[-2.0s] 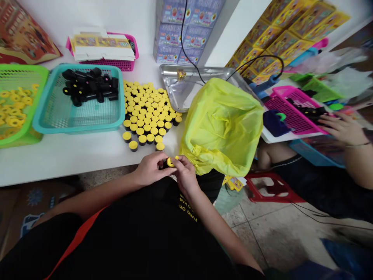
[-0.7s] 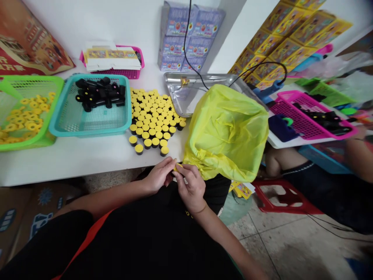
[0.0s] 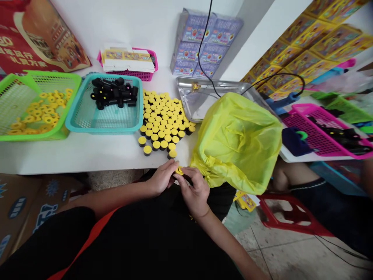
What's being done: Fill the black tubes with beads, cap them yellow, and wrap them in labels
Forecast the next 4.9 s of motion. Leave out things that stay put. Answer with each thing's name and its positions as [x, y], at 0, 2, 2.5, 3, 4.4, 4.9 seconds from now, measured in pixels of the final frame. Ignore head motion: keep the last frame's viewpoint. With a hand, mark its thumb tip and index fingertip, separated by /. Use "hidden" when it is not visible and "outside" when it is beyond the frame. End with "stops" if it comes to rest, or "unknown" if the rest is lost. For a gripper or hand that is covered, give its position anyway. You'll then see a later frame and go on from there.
black tube with yellow cap: [178, 172] [186, 149] stops
green basket with yellow plastic liner: [239, 142] [239, 142] [239, 142] [243, 143] [325, 157] [354, 209]
black tube: hidden hidden [214, 169] [265, 177] outside outside
right hand: [178, 174]/[180, 170] [198, 176]/[194, 178] [216, 172]/[215, 163] [254, 173]/[263, 172] [356, 232]/outside unknown

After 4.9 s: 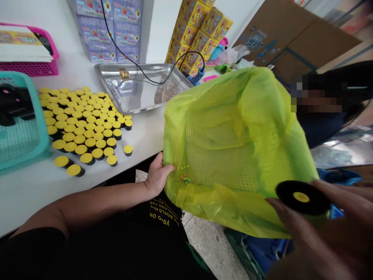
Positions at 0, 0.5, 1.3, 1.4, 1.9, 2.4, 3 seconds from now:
green basket with yellow plastic liner: [236, 152] [221, 122] [209, 145] [210, 148] [208, 171] [214, 181] [231, 169]
black tube: [251, 174] [265, 185] [194, 185] [189, 185] [172, 184] [180, 188] [199, 190]
left hand: [174, 167]/[172, 159] [167, 156]/[164, 151] [167, 163]/[163, 161] [167, 165]/[163, 162] [169, 171]/[165, 168] [176, 173]/[173, 170] [178, 170]/[173, 170]

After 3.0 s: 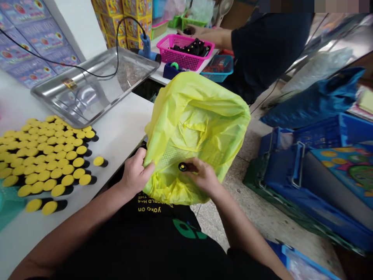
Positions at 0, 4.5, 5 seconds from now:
black tube: [186, 167] [132, 130] [131, 130]
right hand: [182, 172]/[183, 164] [130, 134]/[131, 129] [131, 133]/[130, 126]

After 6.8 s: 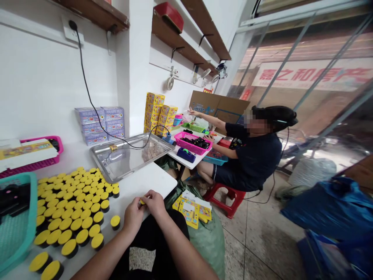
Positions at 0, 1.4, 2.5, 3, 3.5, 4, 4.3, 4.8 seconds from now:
black tube: [142, 205] [149, 230] [151, 225] [151, 223] [149, 223] [150, 223] [148, 228] [150, 233]
yellow cap: [143, 201] [149, 226] [152, 219] [152, 219] [150, 218] [151, 220] [148, 222] [150, 226]
left hand: [144, 204]/[144, 204] [147, 216]/[145, 226] [152, 217]/[148, 227] [156, 224]/[149, 228] [154, 225]/[148, 227] [155, 224]/[149, 229] [149, 217]/[146, 226] [150, 219]/[148, 225]
right hand: [142, 199]/[143, 199] [150, 217]/[150, 222] [150, 213]/[149, 219] [152, 213]/[149, 218] [149, 214]/[147, 220] [151, 214]/[148, 219] [148, 212]/[146, 220] [151, 213]/[148, 224]

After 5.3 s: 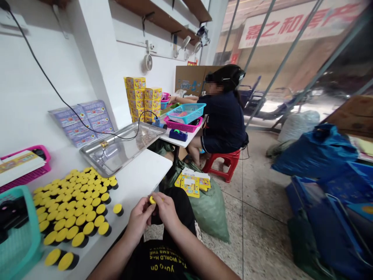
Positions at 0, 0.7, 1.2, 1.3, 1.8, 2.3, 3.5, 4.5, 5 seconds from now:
black tube: [152, 205] [151, 208] [150, 210] [149, 211] [153, 207] [151, 201] [146, 202] [148, 201] [155, 196]
yellow cap: [152, 200] [150, 201] [156, 200] [157, 201] [162, 198] [152, 196] [146, 198] [148, 195] [155, 191]

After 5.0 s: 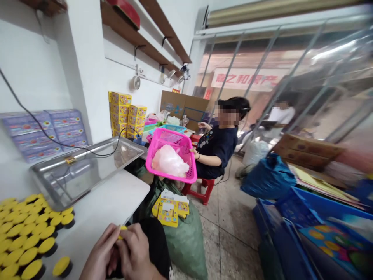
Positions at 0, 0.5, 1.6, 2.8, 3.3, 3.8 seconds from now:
black tube with yellow cap: [63, 267] [63, 267] [53, 273] hidden hidden hidden
black tube: [121, 240] [115, 210] [75, 253] [69, 237] hidden hidden
yellow cap: [122, 232] [117, 205] [73, 249] [66, 235] hidden hidden
left hand: [119, 228]/[118, 234] [117, 201]/[114, 207] outside unknown
right hand: [120, 244]/[114, 235] [203, 174]/[204, 171] outside/[79, 226] [63, 255]/[70, 232] [172, 213]/[176, 215] [269, 237]/[274, 239]

